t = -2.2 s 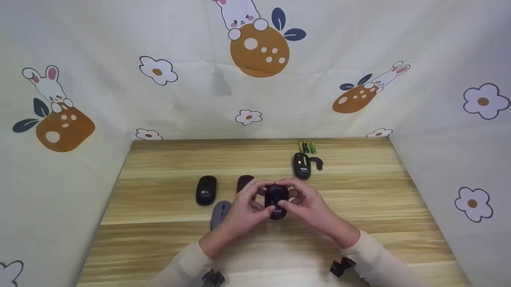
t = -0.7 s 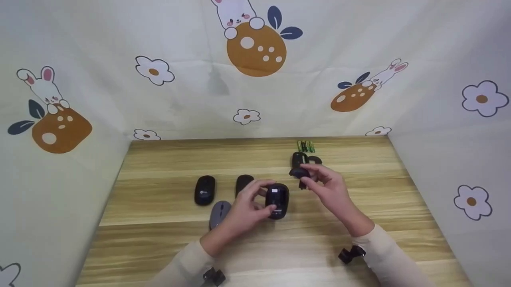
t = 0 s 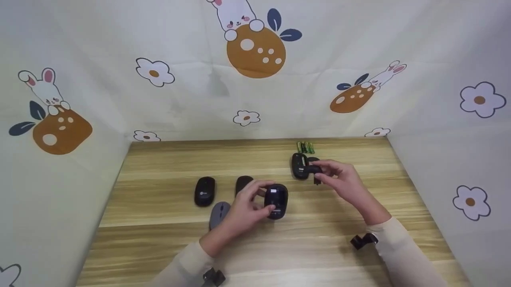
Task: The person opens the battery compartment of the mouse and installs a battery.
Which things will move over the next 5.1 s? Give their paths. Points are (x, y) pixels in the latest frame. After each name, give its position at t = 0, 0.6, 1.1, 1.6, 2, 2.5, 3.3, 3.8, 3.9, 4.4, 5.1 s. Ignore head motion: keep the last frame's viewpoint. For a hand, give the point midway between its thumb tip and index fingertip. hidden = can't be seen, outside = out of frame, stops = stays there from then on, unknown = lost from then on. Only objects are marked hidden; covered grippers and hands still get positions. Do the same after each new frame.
black battery cover: (313, 171) (328, 162) stops
right hand: (311, 172) (325, 163) (327, 160) (327, 161) (327, 161) (327, 162) (324, 156) (314, 149) (311, 149) (308, 149) (314, 147)

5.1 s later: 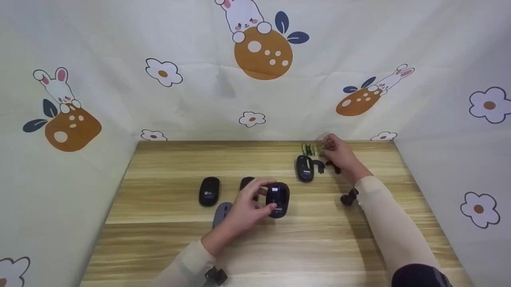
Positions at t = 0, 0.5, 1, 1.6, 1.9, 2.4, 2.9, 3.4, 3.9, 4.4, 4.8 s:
green battery: (322, 147) (321, 149) (310, 158) (297, 170) (290, 181) (284, 189) (284, 192) (284, 192) (285, 193) (284, 191) (284, 187)
right hand: (319, 150) (318, 149) (309, 158) (295, 169) (288, 178) (281, 187) (279, 191) (278, 187) (279, 188) (278, 189) (280, 196)

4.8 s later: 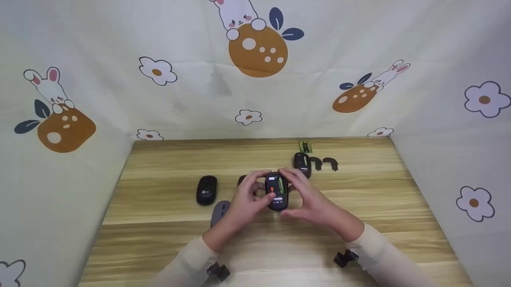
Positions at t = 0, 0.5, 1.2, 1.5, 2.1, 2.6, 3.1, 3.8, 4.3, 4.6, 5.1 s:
black wireless mouse: (276, 191) (278, 189) (281, 183) (282, 178) (285, 168) stops
green battery: (281, 185) (282, 183) (285, 177) (287, 172) (289, 163) stops
left hand: (271, 185) (272, 188) (274, 186) (276, 181) (280, 171) (281, 168) (282, 168) (281, 171) (280, 168) (275, 167) (261, 174)
right hand: (277, 194) (279, 192) (281, 185) (282, 181) (285, 171) (285, 168) (285, 168) (284, 170) (286, 168) (285, 168) (273, 177)

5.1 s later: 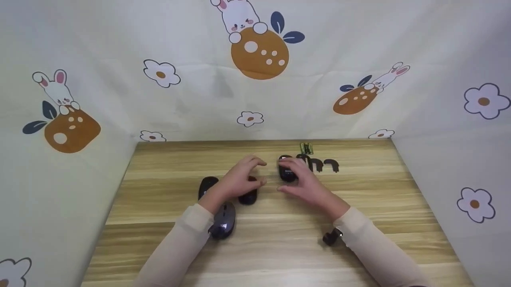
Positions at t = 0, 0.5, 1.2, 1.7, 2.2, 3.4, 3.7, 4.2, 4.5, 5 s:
black wireless mouse: (248, 191) (248, 191) (247, 190) (248, 191) (252, 191) (270, 196) (272, 195) (275, 191) stops
left hand: (263, 175) (250, 187) (243, 192) (246, 193) (251, 194) (267, 202) (270, 201) (269, 201) (270, 200) (270, 196)
right hand: (275, 178) (260, 187) (248, 192) (247, 193) (252, 193) (271, 203) (273, 204) (275, 201) (276, 199) (277, 198)

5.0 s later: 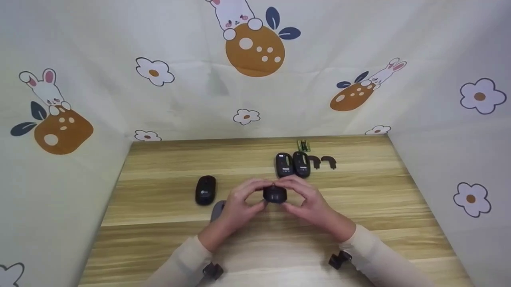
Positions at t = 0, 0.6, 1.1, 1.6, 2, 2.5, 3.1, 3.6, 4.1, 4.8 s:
black battery cover: hidden (275, 186) (275, 187) (275, 188) (275, 187) (279, 184) (293, 177) (303, 173) (317, 167) (335, 158)
right hand: (275, 196) (275, 191) (273, 194) (272, 195) (272, 193) (278, 186) (291, 179) (302, 175) (316, 168) (334, 159)

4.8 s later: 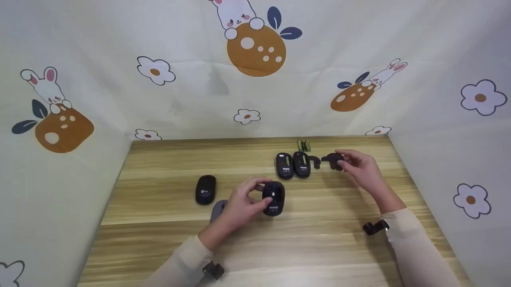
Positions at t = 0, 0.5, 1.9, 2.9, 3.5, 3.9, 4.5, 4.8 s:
right hand: (334, 160) (343, 158) (343, 161) (333, 153) (311, 146) (304, 146) (307, 150) (309, 150)

